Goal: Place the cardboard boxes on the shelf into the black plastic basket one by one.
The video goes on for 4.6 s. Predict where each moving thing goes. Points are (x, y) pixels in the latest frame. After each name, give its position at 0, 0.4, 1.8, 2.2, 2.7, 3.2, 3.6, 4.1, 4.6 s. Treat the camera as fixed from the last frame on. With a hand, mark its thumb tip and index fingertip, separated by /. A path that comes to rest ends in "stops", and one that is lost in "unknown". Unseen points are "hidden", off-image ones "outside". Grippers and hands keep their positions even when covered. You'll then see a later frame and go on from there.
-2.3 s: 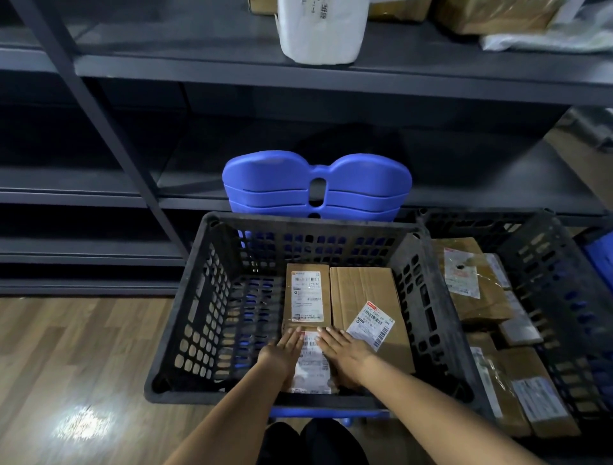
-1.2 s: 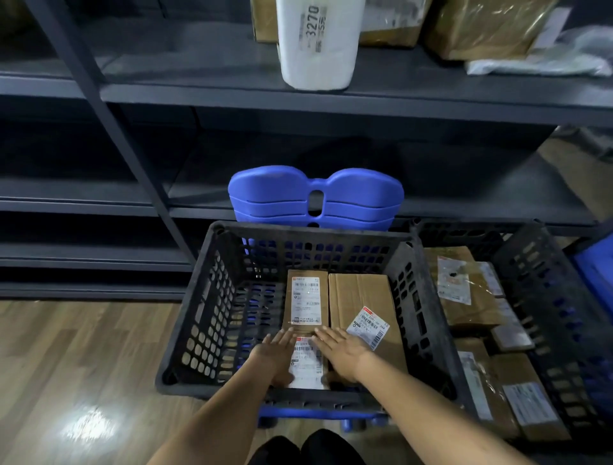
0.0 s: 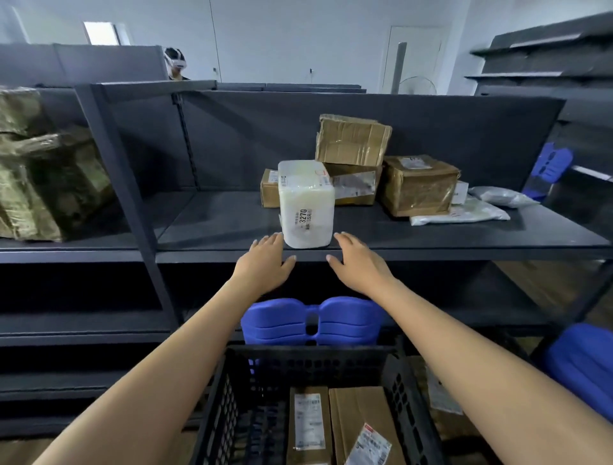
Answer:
white foam box: (306, 202) (306, 202) (301, 215) (294, 217) (297, 221) (299, 223) (294, 226) (282, 222) (294, 217)
left hand: (295, 254)/(283, 231) (302, 200)/(291, 191) (294, 182)/(297, 193) (286, 184)/(287, 196) (288, 190)/(289, 199) (293, 206)/(292, 202) (291, 230)/(288, 218) (271, 229)/(271, 213) (284, 232)/(283, 215)
right hand: (329, 254)/(338, 230) (334, 194)/(343, 180) (322, 179)/(318, 188) (316, 182)/(310, 194) (318, 188)/(313, 201) (325, 206)/(319, 204) (329, 226)/(329, 204) (305, 231)/(329, 196) (294, 267)/(353, 192)

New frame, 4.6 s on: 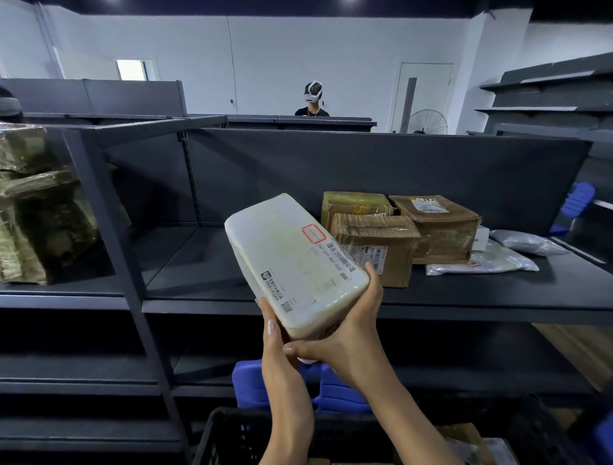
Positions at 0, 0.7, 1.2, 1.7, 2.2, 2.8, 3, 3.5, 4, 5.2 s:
white foam box: (295, 266) (294, 305) (297, 291) (294, 302) (292, 327) (270, 381) (253, 411) outside outside outside
left hand: (273, 309)/(275, 281) (238, 252)/(243, 263) (232, 280)/(240, 277) (231, 311)/(223, 291) (228, 331)/(221, 309) (196, 374)/(195, 355) (183, 392)/(186, 372) (213, 411)/(219, 399) (225, 434)/(244, 411) (241, 455)/(251, 451)
right hand: (281, 360)/(358, 257) (323, 375)/(364, 267) (360, 336)/(364, 271) (366, 299)/(356, 281) (369, 328)/(368, 298) (332, 394)/(332, 357) (303, 441)/(304, 397) outside outside outside

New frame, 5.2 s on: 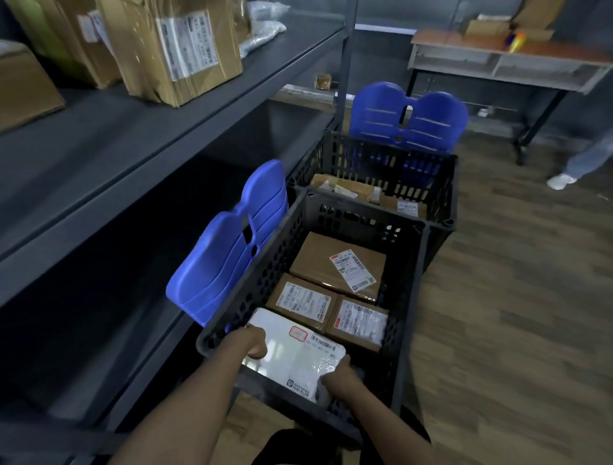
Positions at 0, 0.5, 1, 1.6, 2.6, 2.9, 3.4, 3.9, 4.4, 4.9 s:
white foam box: (292, 354) (288, 353) (275, 339) stops
creased cardboard box with barcode label: (174, 46) (174, 46) (174, 46) (174, 46) (174, 46) (174, 46) (173, 50) (172, 47) (208, 31) (234, 64)
left hand: (252, 338)/(249, 333) (269, 364)/(271, 324) (288, 328)/(275, 301) (323, 248)/(296, 239) (273, 119)/(226, 96) (248, 81)/(198, 69) outside outside/(169, 5) outside (300, 3)/(252, 18)
right hand: (325, 377)/(344, 357) (311, 386)/(317, 344) (316, 348)/(321, 314) (354, 245)/(342, 217) (288, 96)/(272, 78) (262, 38)/(248, 23) outside outside outside (308, 38)/(303, 45)

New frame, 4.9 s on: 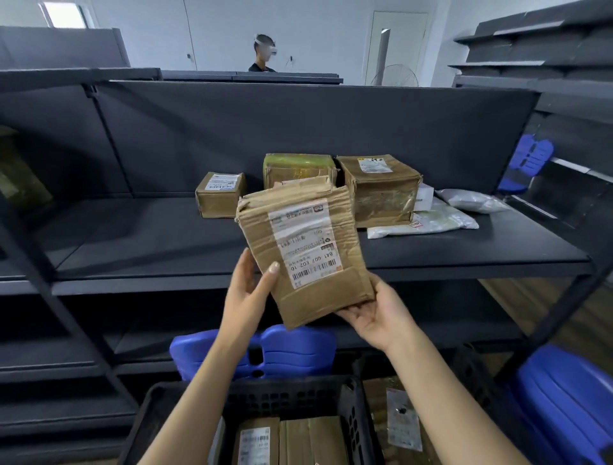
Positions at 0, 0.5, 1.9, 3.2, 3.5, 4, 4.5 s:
creased cardboard box with barcode label: (305, 251) (296, 257) (288, 261) (296, 272) (295, 272) (314, 300) (314, 291)
left hand: (283, 262)/(270, 247) (272, 272)/(280, 272) (259, 308)/(258, 283) (247, 306)/(229, 282) (234, 290)/(221, 267) (262, 275)/(258, 250) (290, 318)/(276, 288)
right hand: (356, 273)/(340, 276) (344, 284)/(325, 292) (324, 276)/(329, 254) (333, 251)/(335, 255) (335, 266)/(340, 264) (321, 305)/(325, 288) (328, 299)/(330, 304)

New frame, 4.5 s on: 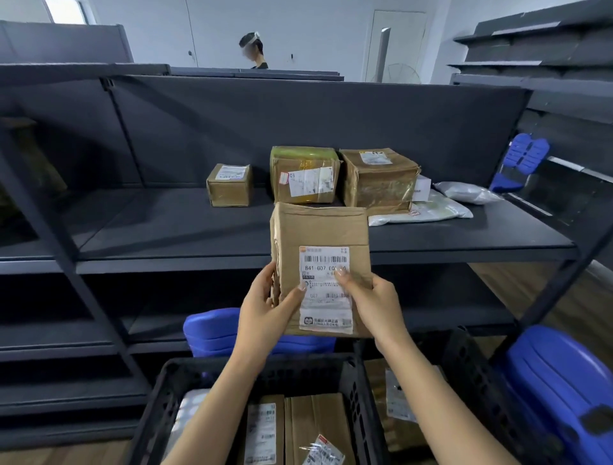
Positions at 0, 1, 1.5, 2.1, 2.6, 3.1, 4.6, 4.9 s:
creased cardboard box with barcode label: (321, 269) (320, 314) (401, 343) (496, 443) outside outside outside outside
left hand: (302, 287)/(289, 261) (286, 323)/(284, 305) (368, 356)/(356, 327) (467, 458)/(444, 415) outside/(469, 458) outside outside outside
right hand: (335, 271)/(336, 277) (355, 314)/(360, 292) (440, 344)/(434, 322) (537, 438)/(518, 407) outside/(542, 454) outside outside outside

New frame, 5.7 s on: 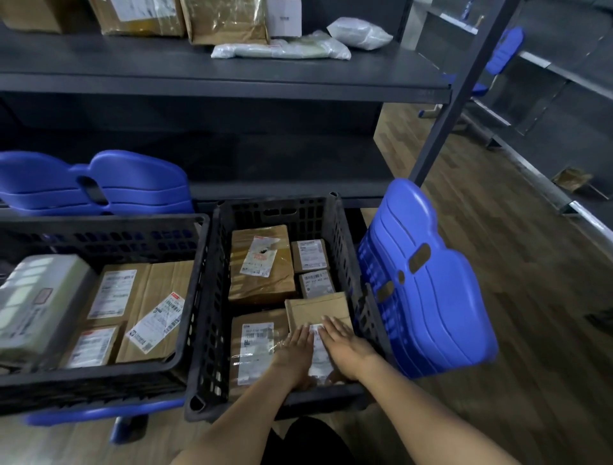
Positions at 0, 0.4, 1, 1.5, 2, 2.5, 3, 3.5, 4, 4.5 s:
taped brown cardboard box marked 69: (225, 19) (225, 19) (225, 19) (225, 19) (225, 19) (229, 8) (229, 2) outside (208, 7) (161, 103)
left hand: (308, 371)/(309, 323) (299, 313)/(286, 277) (196, 144)/(169, 115) (155, 15)/outside outside outside outside outside outside (25, 124)/outside
right hand: (334, 350)/(319, 318) (310, 312)/(311, 275) (249, 132)/(260, 98) (225, 19)/(248, 1) outside outside outside outside (231, 13)/outside (164, 58)/(176, 66)

